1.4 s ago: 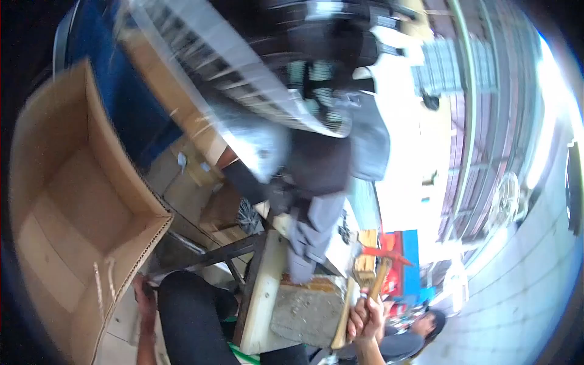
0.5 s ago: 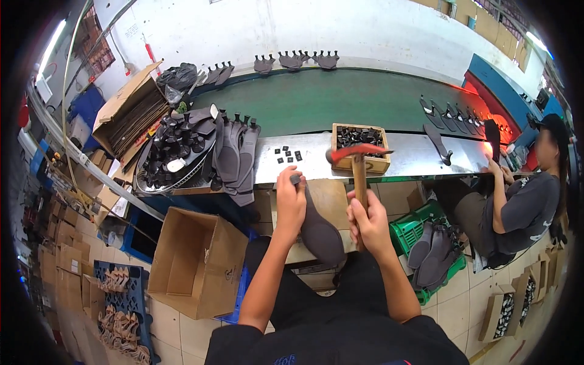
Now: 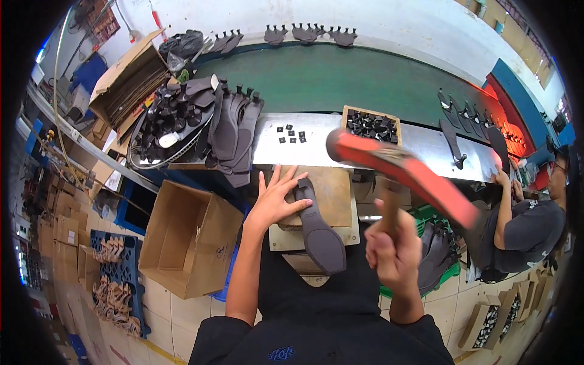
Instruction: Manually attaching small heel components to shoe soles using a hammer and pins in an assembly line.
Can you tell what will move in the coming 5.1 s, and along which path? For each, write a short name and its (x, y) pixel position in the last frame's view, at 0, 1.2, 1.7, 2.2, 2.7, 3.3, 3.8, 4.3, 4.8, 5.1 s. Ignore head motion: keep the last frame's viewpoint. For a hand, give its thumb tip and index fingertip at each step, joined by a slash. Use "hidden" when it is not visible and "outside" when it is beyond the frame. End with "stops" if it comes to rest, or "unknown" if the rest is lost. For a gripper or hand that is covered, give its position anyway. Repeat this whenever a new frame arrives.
red-headed hammer with wooden handle: (391, 190) (314, 207) (338, 210) (338, 210) (338, 210) (338, 210) (388, 230) (422, 242) (446, 187) (438, 175)
dark grey heeled shoe sole: (318, 228) (322, 327) (317, 287) (442, 257) (453, 258) hidden hidden hidden hidden hidden
dark grey heeled shoe sole: hidden hidden hidden (468, 141) (466, 137) (322, 209) (327, 204) (323, 182) stops
small black heel tip: hidden hidden hidden hidden hidden hidden hidden hidden (379, 147) (386, 193)
left hand: (311, 205)/(304, 174) (324, 301)/(333, 300) (316, 247)/(314, 229) (342, 242)/(344, 221) (323, 226)/(325, 213) (334, 219)/(288, 169) (301, 160)/(287, 151) (344, 125)/(347, 124) (378, 143)/(379, 149) (377, 199)/(376, 195)
right hand: (377, 234)/(380, 204) (335, 222)/(332, 201) (341, 303)/(325, 294) (434, 257)/(446, 252) (475, 150)/(479, 151) (352, 208)/(377, 146) (391, 253)/(398, 254) (393, 248)/(394, 262) (419, 199)/(421, 179) (390, 205)/(389, 184)

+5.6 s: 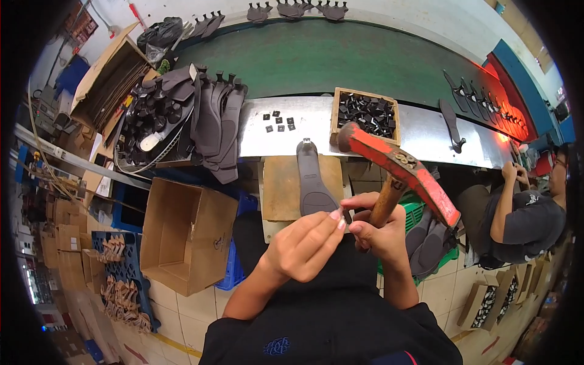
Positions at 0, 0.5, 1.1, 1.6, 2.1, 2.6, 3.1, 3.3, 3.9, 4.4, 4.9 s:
red-headed hammer with wooden handle: (392, 185) (379, 182) (371, 181) (323, 141) (299, 159) (327, 165) (318, 179) (391, 158) (305, 192) (302, 208) (302, 208)
dark grey heeled shoe sole: (313, 182) (313, 182) (313, 182) (322, 210) (324, 219) (323, 214) (322, 213) (323, 215) (324, 302) (316, 349) (317, 361)
small black heel tip: (346, 215) (335, 210) (336, 208) (306, 154) (305, 157) (305, 160) (304, 164) (304, 166) (328, 251) (355, 321) (361, 338)
left hand: (332, 226)/(339, 219) (326, 232)/(332, 221) (326, 227)/(333, 220) (309, 165)/(306, 155) (306, 169)/(301, 164) (306, 171)/(308, 161) (313, 186)/(276, 140) (313, 189)/(273, 139) (330, 270)/(334, 265) (340, 336)/(349, 335) (340, 353)/(346, 345)
right hand: (347, 224)/(345, 203) (342, 216)/(341, 207) (342, 214)/(341, 203) (313, 157)/(311, 147) (315, 167)/(312, 157) (340, 204)/(340, 166) (332, 203)/(327, 172) (374, 216)/(387, 171) (331, 211)/(315, 191) (353, 328)/(342, 312) (355, 341)/(352, 323)

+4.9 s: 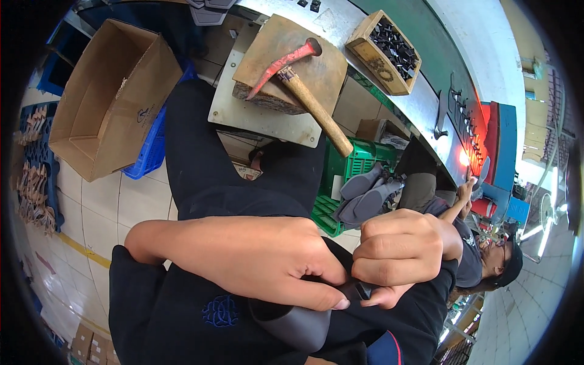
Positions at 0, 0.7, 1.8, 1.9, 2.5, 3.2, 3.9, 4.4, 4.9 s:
red-headed hammer with wooden handle: (297, 87) (297, 87) (467, 108) (514, 165) (349, 80) (289, 75) (282, 79) stops
dark grey heeled shoe sole: (297, 321) (317, 295) (295, 111) (299, 111) (294, 116) (302, 297) (313, 331) (326, 232) (376, 209)
small black heel tip: (363, 291) (340, 239) (295, 50) (300, 50) (303, 90) (310, 208) (343, 280) (317, 157) hidden
left hand: (330, 310)/(326, 296) (336, 268)/(314, 267) (292, 71)/(291, 43) (292, 75)/(295, 44) (291, 72)/(300, 40) (308, 244)/(285, 237) (325, 306)/(323, 293) (318, 186)/(322, 167) (349, 82)/(350, 62)
right hand: (359, 295)/(355, 267) (351, 265)/(320, 230) (403, 148)/(412, 121) (438, 171)/(441, 139) (361, 126)/(371, 119) (316, 108)/(319, 81) (351, 294)/(329, 264) (338, 240)/(313, 187) (378, 199)/(389, 202)

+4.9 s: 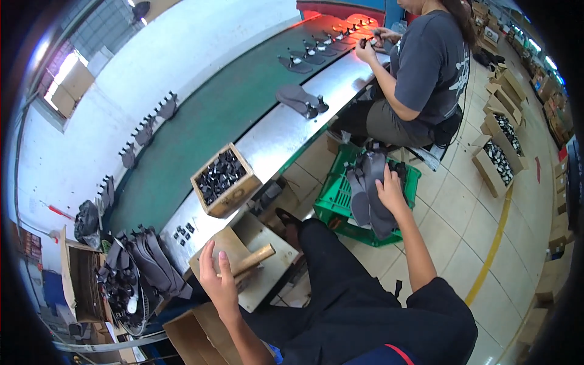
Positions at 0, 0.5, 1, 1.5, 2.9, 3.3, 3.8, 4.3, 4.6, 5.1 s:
red-headed hammer with wooden handle: (246, 264) (246, 264) (246, 264) (251, 245) (223, 259) (249, 242) (269, 241) (292, 239) (335, 211) (353, 229)
dark grey heeled shoe sole: (303, 96) (295, 97) (214, 299) (213, 316) hidden hidden hidden (216, 305) (254, 275) (252, 270)
left hand: (220, 256)/(212, 246) (210, 285)/(204, 277) (241, 280)/(199, 259) (192, 290)/(185, 281) (182, 264)/(182, 255) (186, 256)/(190, 248) (188, 252)/(195, 242) (168, 283)/(176, 273) (216, 250)/(223, 243) (214, 228)/(188, 221)
right hand: (375, 185)/(384, 170) (322, 94)/(328, 91) (232, 272)/(225, 272) (269, 256)/(253, 241) (252, 273)/(242, 256) (253, 261)/(245, 246) (253, 272)/(247, 259) (299, 258)/(293, 237) (315, 245)/(320, 250) (326, 240)/(335, 246)

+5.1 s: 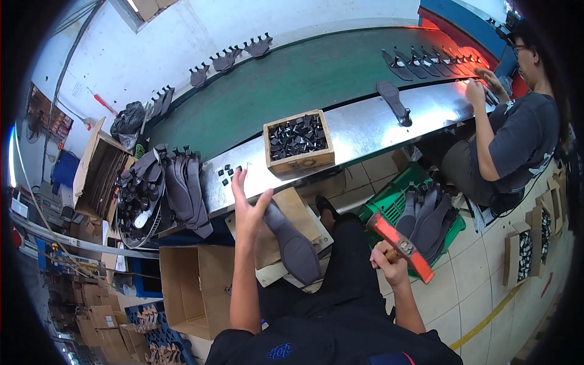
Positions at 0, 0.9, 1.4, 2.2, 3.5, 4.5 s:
red-headed hammer with wooden handle: (398, 251) (370, 193) (307, 196) (277, 192) (278, 208) (301, 199)
dark grey heeled shoe sole: (292, 242) (292, 242) (292, 242) (306, 244) (305, 249) (302, 257)
small black heel tip: hidden (276, 133) (282, 219) (269, 202) (274, 206) (281, 233)
left hand: (271, 186)/(246, 166) (282, 139)/(278, 134) (279, 228)/(276, 219) (279, 208)/(276, 202) (280, 216)/(267, 196) (278, 241)/(277, 229)
right hand: (373, 250)/(377, 259) (350, 200)/(346, 185) (286, 216)/(287, 211) (273, 203)/(271, 198) (283, 229)/(278, 208) (292, 222)/(285, 201)

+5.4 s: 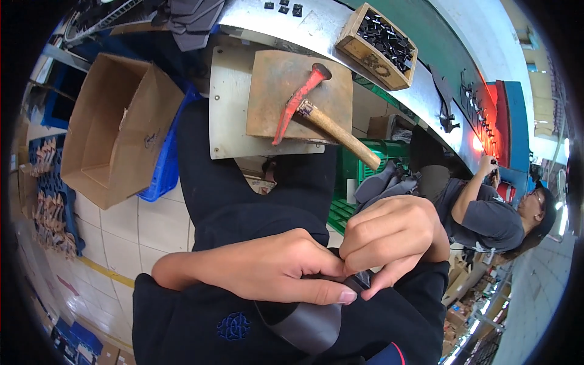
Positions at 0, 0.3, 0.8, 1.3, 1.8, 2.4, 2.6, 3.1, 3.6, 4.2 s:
dark grey heeled shoe sole: (308, 321) (306, 331) (313, 340) (328, 302) (297, 295) outside outside stops
dark grey heeled shoe sole: (443, 99) (443, 99) (443, 99) (443, 99) (443, 99) (443, 99) (443, 99) (443, 99) (443, 99) (515, 110)
small black heel tip: (361, 278) (364, 297) (365, 299) (345, 236) (323, 231) hidden hidden hidden hidden hidden
left hand: (336, 302)/(343, 295) (335, 314)/(341, 310) (339, 320)/(333, 312) (337, 269)/(335, 268) (324, 253)/(325, 247) outside outside unknown
right hand: (364, 291)/(347, 267) (363, 301)/(353, 278) (361, 304)/(354, 281) (371, 192)/(344, 172) (353, 231)/(333, 200) (447, 143)/(451, 140) (434, 147)/(435, 144) (395, 192)/(395, 189) (451, 127)/(453, 131) (503, 135)/(524, 121)

